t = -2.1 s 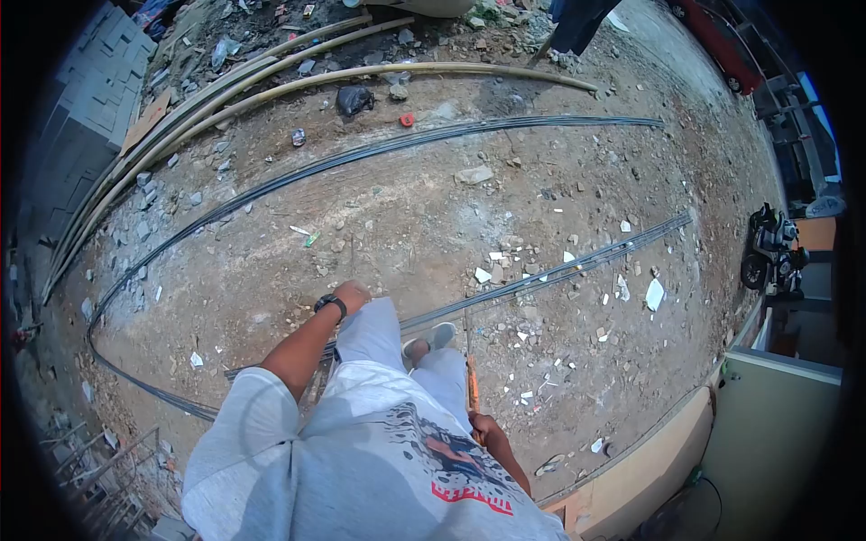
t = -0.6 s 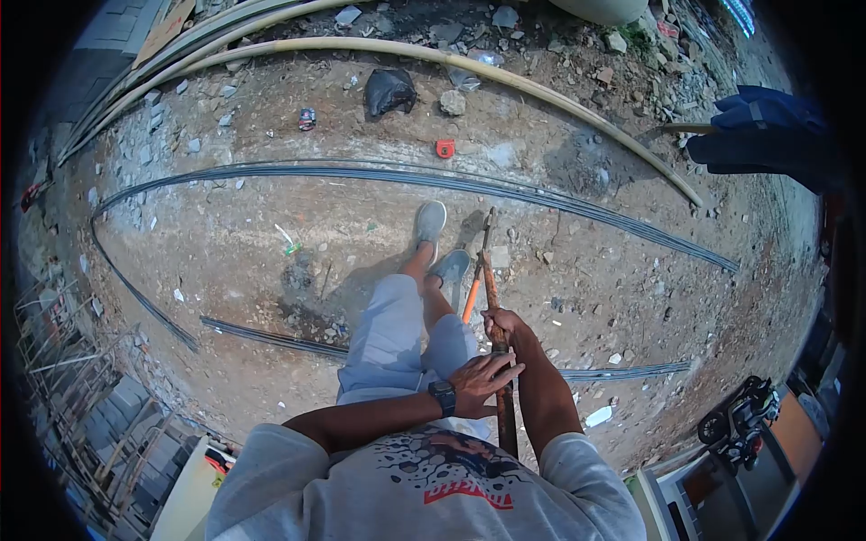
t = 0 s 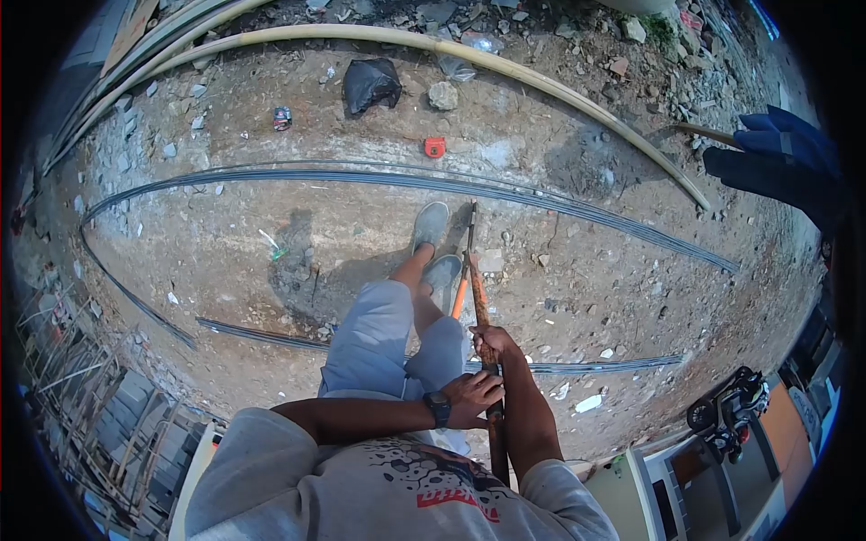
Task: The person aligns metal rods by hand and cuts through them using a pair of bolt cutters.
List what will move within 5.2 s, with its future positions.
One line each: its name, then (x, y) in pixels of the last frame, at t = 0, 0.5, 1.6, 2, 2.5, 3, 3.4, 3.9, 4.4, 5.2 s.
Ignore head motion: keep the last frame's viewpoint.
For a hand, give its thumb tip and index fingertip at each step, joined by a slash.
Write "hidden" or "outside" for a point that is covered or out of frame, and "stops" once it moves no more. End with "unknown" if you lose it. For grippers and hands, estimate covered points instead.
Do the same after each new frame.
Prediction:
orange long-handled bolt cutters: (479, 298) (459, 283) (506, 400) (519, 361) (475, 269) (520, 191) (503, 210) (476, 229) (466, 244) (465, 252)
left hand: (493, 425)/(502, 391) (484, 428)/(499, 387) (504, 431)/(519, 413) (526, 406)/(534, 396) (590, 134)/(578, 124) (406, 366)/(405, 355) (409, 388)/(400, 381) (449, 203)/(451, 197) (448, 192)/(450, 188) (449, 196)/(450, 193)
right hand: (470, 328)/(475, 335) (479, 332)/(479, 340) (504, 497)/(501, 480) (504, 466)/(504, 458) (586, 53)/(579, 69) (596, 64)/(591, 78) (569, 106)/(571, 118) (531, 185)/(531, 174) (511, 213)/(505, 206) (514, 236)/(509, 223)

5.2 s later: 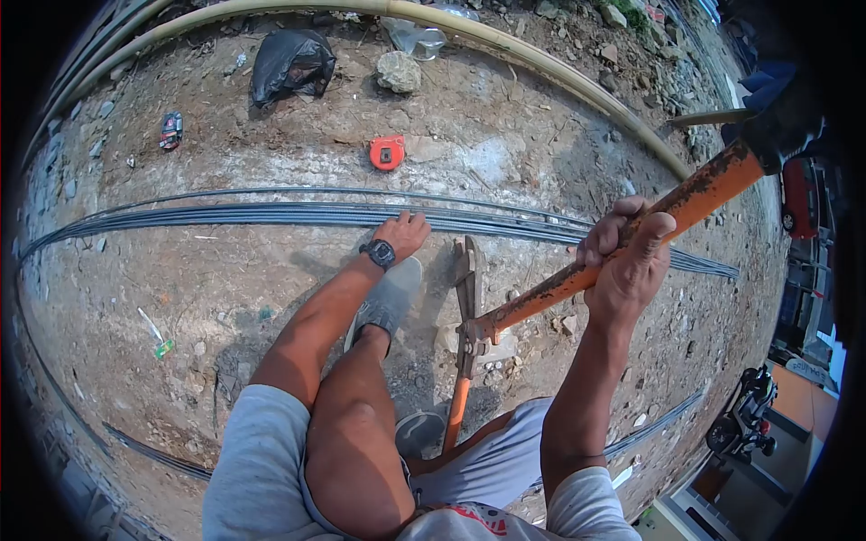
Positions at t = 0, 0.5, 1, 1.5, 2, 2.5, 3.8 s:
orange long-handled bolt cutters: (509, 314) (501, 322) (495, 327) (501, 324) (502, 321) (502, 327) (547, 304)
left hand: (416, 235)/(417, 229) (480, 274)/(466, 271) (490, 287)/(451, 282) (489, 287)/(462, 277) (490, 290)/(452, 282) (489, 289)/(451, 283) (412, 231)/(416, 228)
right hand: (669, 220)/(619, 207) (689, 305)/(637, 247) (692, 336)/(640, 263) (699, 323)/(645, 257) (685, 299)/(632, 244) (694, 349)/(644, 268) (597, 153)/(587, 165)

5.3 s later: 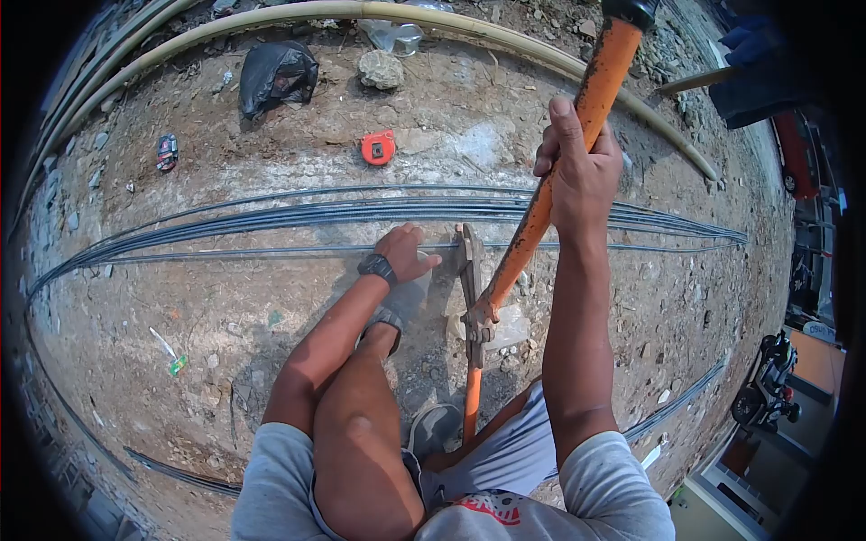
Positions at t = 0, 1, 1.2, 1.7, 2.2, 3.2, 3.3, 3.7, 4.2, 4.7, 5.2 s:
orange long-handled bolt cutters: (497, 293) (512, 279) (505, 291) (566, 389) hidden hidden hidden hidden hidden outside outside
long thin steel rod: (392, 249) (402, 248) (402, 248) (413, 253) (418, 252) (402, 253) stops
left hand: (435, 261)/(416, 243) (457, 269)/(425, 240) stops

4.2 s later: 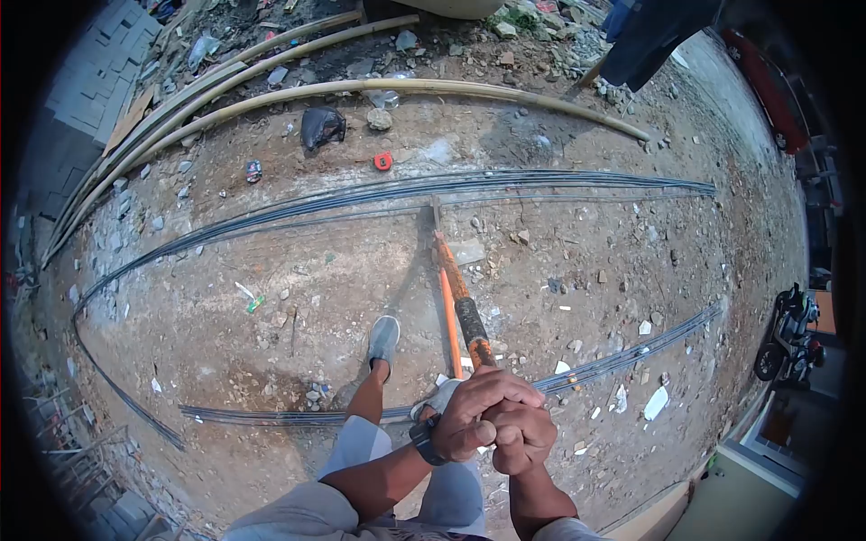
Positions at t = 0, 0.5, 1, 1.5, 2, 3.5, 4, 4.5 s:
orange long-handled bolt cutters: (453, 275) (455, 260) (471, 277) (478, 291) (479, 300) (446, 303) (443, 304) (437, 301)
left hand: (493, 437)/(529, 398) (521, 317)/(511, 336) (516, 358)/(511, 374) (507, 370)/(501, 384) (495, 398)/(489, 404) (473, 421)/(467, 416) (475, 411)/(472, 414) (472, 422)/(463, 422)
right hand: (512, 427)/(502, 412) (491, 396)/(490, 392) (490, 417)/(506, 414) (493, 429)/(501, 428) (476, 435)/(487, 433) (467, 440)/(471, 439) (457, 439)/(470, 437) (459, 438)/(464, 437)

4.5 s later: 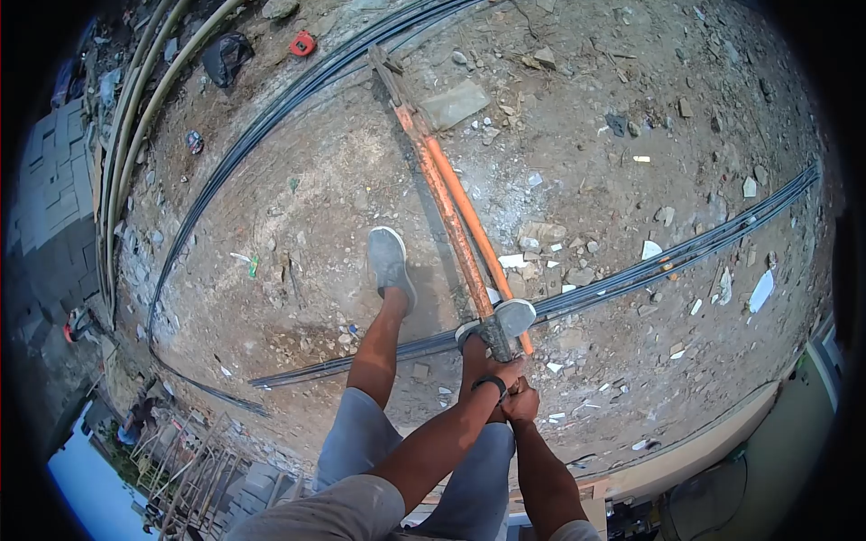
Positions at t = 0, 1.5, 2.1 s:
orange long-handled bolt cutters: (440, 187) (435, 181) (50, 190)
left hand: (522, 358)/(514, 356) (522, 362)/(517, 375) (204, 408)/(253, 451)

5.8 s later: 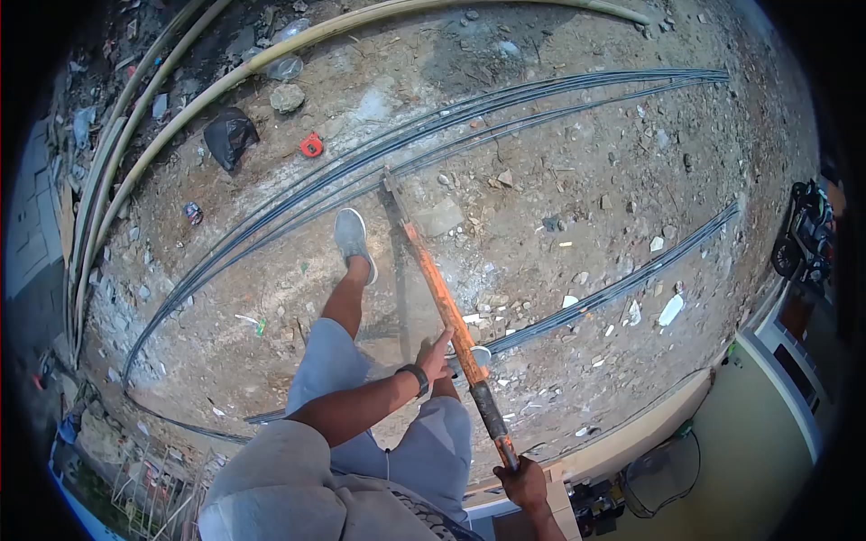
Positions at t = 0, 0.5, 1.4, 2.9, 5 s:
orange long-handled bolt cutters: (429, 270) (466, 326) (483, 337) (396, 280) hidden
left hand: (453, 329)/(442, 333) (507, 410)/(501, 414) (490, 391)/(491, 399) (403, 346)/(436, 358) unknown
right hand: (493, 471)/(509, 473) (503, 454)/(507, 447) (494, 417)/(490, 417) (445, 508)/(458, 501) unknown

